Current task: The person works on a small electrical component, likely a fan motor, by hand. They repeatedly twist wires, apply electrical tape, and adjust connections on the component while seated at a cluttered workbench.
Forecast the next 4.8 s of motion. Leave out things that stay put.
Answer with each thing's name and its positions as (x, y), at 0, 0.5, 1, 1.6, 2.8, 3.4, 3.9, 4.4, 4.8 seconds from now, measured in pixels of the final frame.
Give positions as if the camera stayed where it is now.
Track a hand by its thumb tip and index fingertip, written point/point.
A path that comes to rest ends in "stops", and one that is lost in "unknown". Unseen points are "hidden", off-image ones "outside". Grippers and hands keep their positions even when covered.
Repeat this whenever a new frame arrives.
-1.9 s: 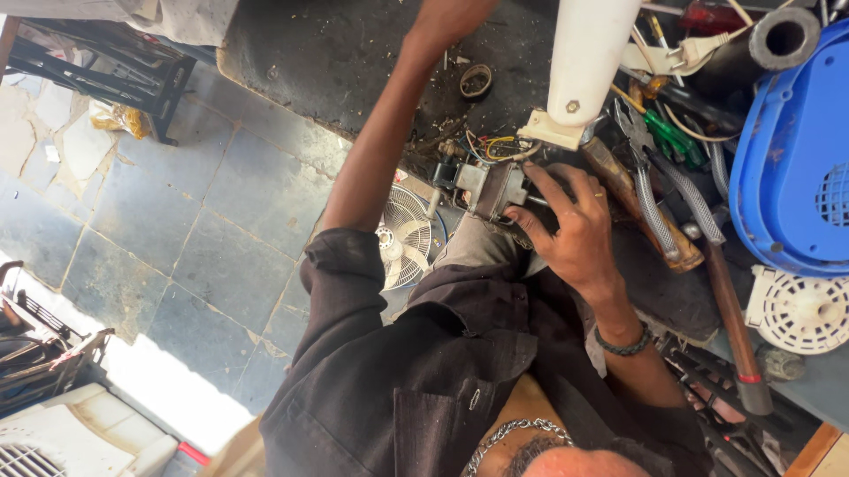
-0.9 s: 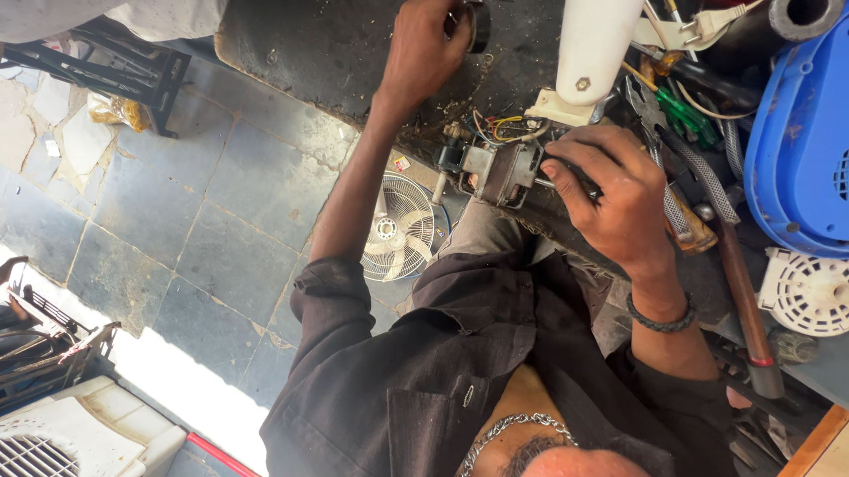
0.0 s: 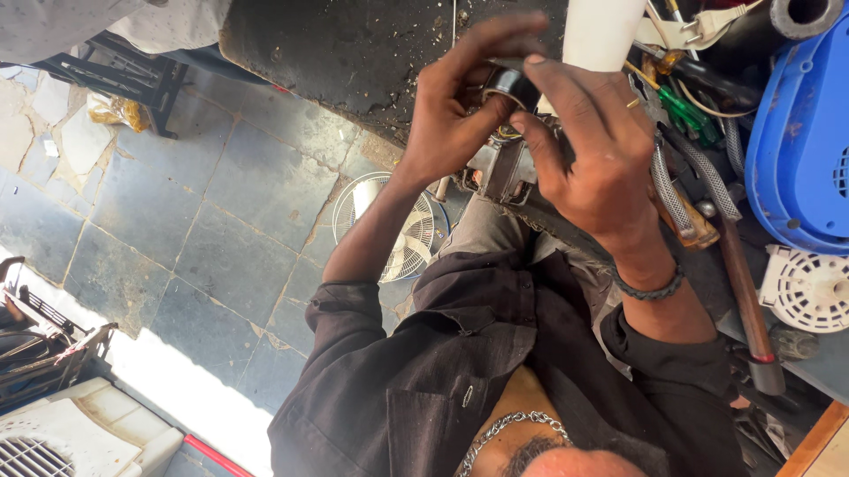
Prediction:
black electrical tape roll: (511, 90) (499, 89) (529, 105) (515, 88) hidden (490, 35) hidden hidden hidden
short strip of black tape: hidden hidden hidden hidden hidden (564, 148) (592, 103) (524, 112) (520, 109)
left hand: (508, 101)/(521, 36) (509, 60)/(543, 39) (548, 76)/(571, 60) (535, 56)/(554, 84) unknown
right hand: (517, 110)/(535, 63) (525, 113)/(519, 94) (535, 128)/(545, 119) (514, 162)/(533, 160) (544, 92)/(535, 87) (553, 144)/(567, 141) (587, 120)/(606, 114) (528, 136)/(545, 110) (514, 136)/(534, 109)

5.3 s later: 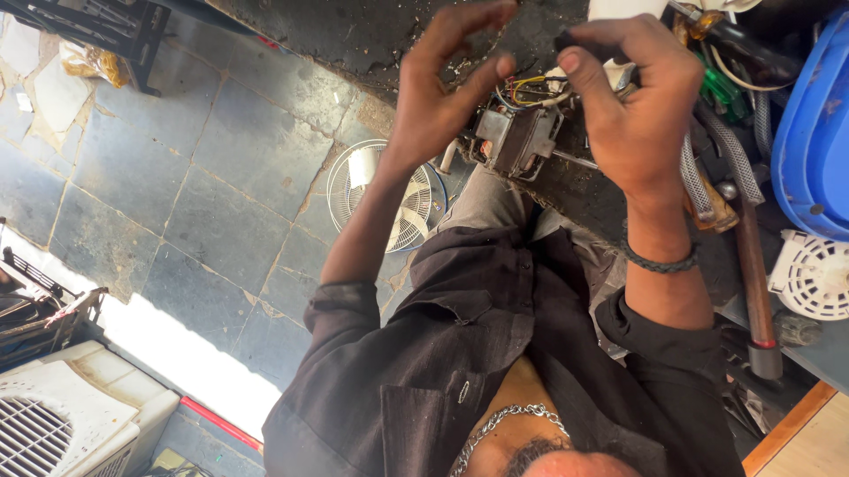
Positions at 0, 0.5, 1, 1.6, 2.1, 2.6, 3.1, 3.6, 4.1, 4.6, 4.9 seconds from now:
short strip of black tape: (564, 41) (523, 50) (517, 67) (532, 75) (538, 79) (543, 62) hidden hidden hidden hidden hidden
left hand: (507, 63)/(504, 17) (506, 74)/(499, 34) (513, 78)/(512, 59) (521, 92)/(524, 71) (520, 93)/(533, 69) (526, 92)/(528, 73) stops
right hand: (559, 53)/(573, 41) (534, 54)/(535, 50) (530, 72)/(532, 68) (540, 70)/(539, 71) (544, 94)/(555, 87) (543, 67)/(559, 80) (540, 74)/(565, 45) (538, 81)/(544, 92) (530, 82)/(542, 83) (543, 83)/(547, 64) (538, 75)/(544, 84)

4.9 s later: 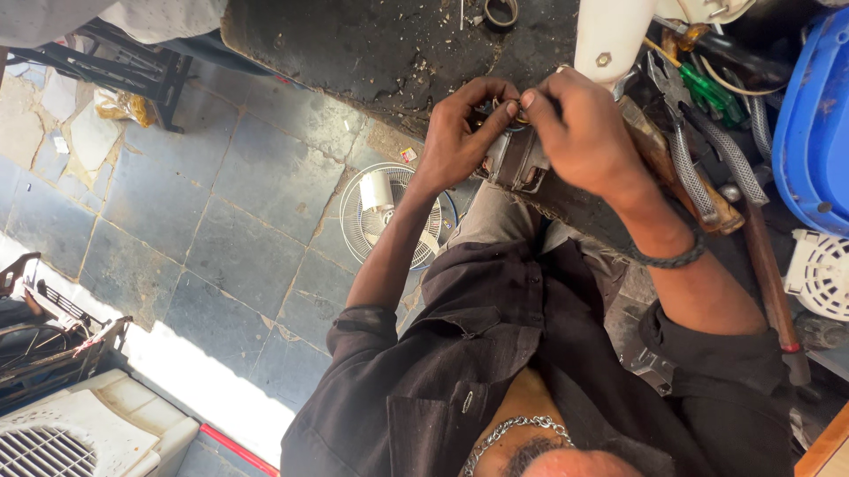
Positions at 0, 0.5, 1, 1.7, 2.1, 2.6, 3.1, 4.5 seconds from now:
black electrical tape roll: (500, 13) (500, 13) (500, 13) (500, 13) (500, 13) (500, 13) hidden (529, 47)
left hand: (511, 108)/(511, 96) (514, 111)/(513, 99) (511, 113)/(512, 100) (513, 113)/(515, 101) (516, 114)/(510, 103) (481, 2)/(468, 2) unknown
right hand: (525, 97)/(532, 104) (524, 96)/(533, 95) (538, 110)/(527, 98) (529, 111)/(529, 99) (526, 100)/(539, 106) (528, 99)/(539, 95) (566, 95)/(579, 90) (545, 164)/(602, 69)

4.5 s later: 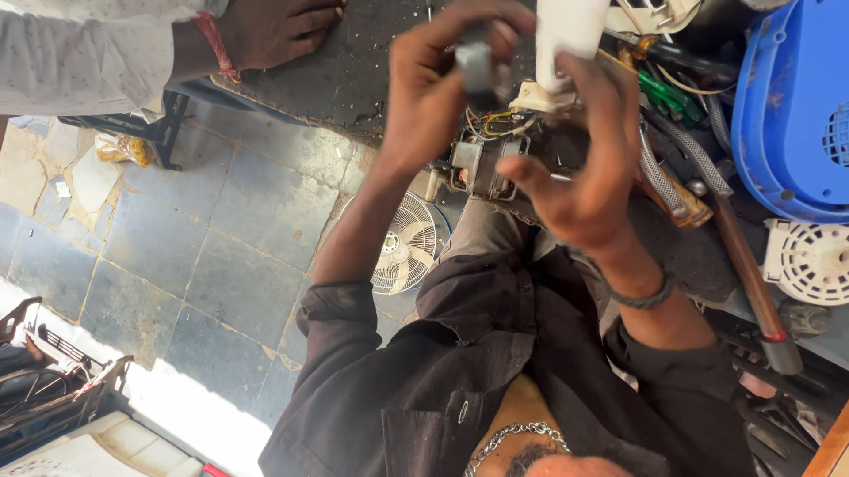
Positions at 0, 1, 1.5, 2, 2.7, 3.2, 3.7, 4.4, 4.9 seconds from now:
black electrical tape roll: (478, 69) (518, 57) hidden hidden (457, 50) stops
short strip of black tape: hidden hidden (576, 130) (568, 104) (503, 110) (534, 54) (479, 69) (482, 66) (478, 88)
left hand: (496, 48)/(508, 36) (549, 39)/(545, 26) unknown
right hand: (506, 174)/(551, 83) (522, 90)/(520, 98) (561, 141)/(570, 141) (554, 118)/(580, 117) (504, 127)/(517, 107) (541, 73)/(554, 67) (488, 80)/(493, 67) (493, 69)/(501, 70) (496, 92)/(488, 82)

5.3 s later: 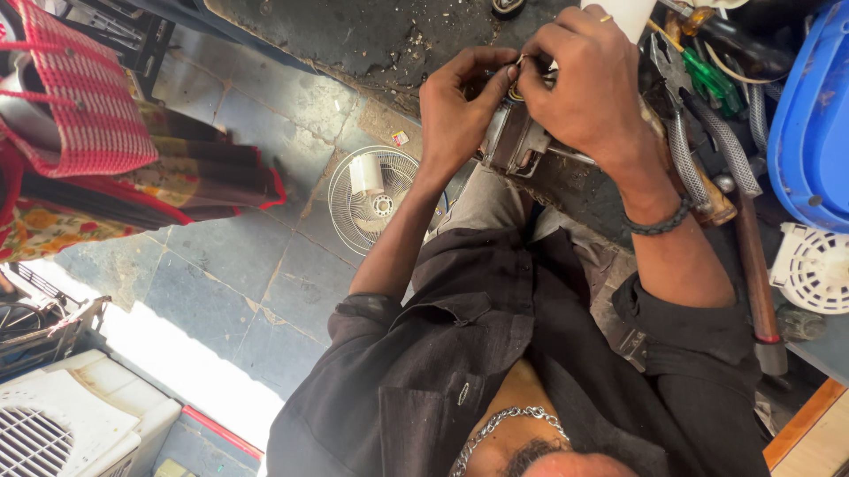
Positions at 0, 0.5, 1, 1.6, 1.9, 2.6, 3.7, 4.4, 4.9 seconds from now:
left hand: (512, 70)/(511, 51) (520, 82)/(513, 71) (510, 84)/(521, 66) (532, 82)/(523, 61) (531, 84)/(530, 66) (523, 81)/(524, 63) (518, 76)/(519, 58) (524, 83)/(524, 67) (529, 80)/(528, 65)
right hand: (535, 65)/(536, 60) (534, 56)/(533, 64) (543, 86)/(547, 60) (550, 63)/(570, 74) (542, 51)/(569, 64) (564, 59)/(567, 39) (540, 81)/(539, 73) (539, 61)/(552, 62) (559, 80)/(546, 53)

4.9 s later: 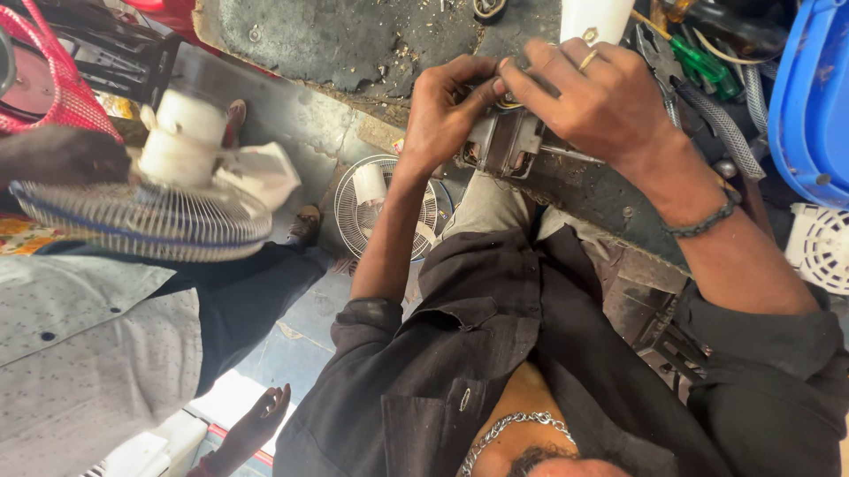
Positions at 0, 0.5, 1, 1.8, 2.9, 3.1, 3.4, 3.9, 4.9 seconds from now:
black electrical tape roll: (488, 7) (488, 7) (488, 7) (488, 7) (497, 14) (510, 39) (521, 47) (524, 38) (532, 38)
left hand: (507, 84)/(505, 70) (507, 87)/(504, 73) (501, 81)/(499, 66) (467, 14)/outside (476, 21)/outside (502, 28)/(512, 8) (504, 29)/(514, 12) (504, 26)/(513, 5) (563, 23)/outside
right hand: (532, 83)/(515, 58) (515, 64)/(521, 71) (514, 81)/(519, 75) (523, 73)/(532, 71) (523, 56)/(527, 26) (536, 54)/(541, 49) (529, 69)/(547, 68) (547, 79)/(544, 67) (525, 84)/(524, 70)

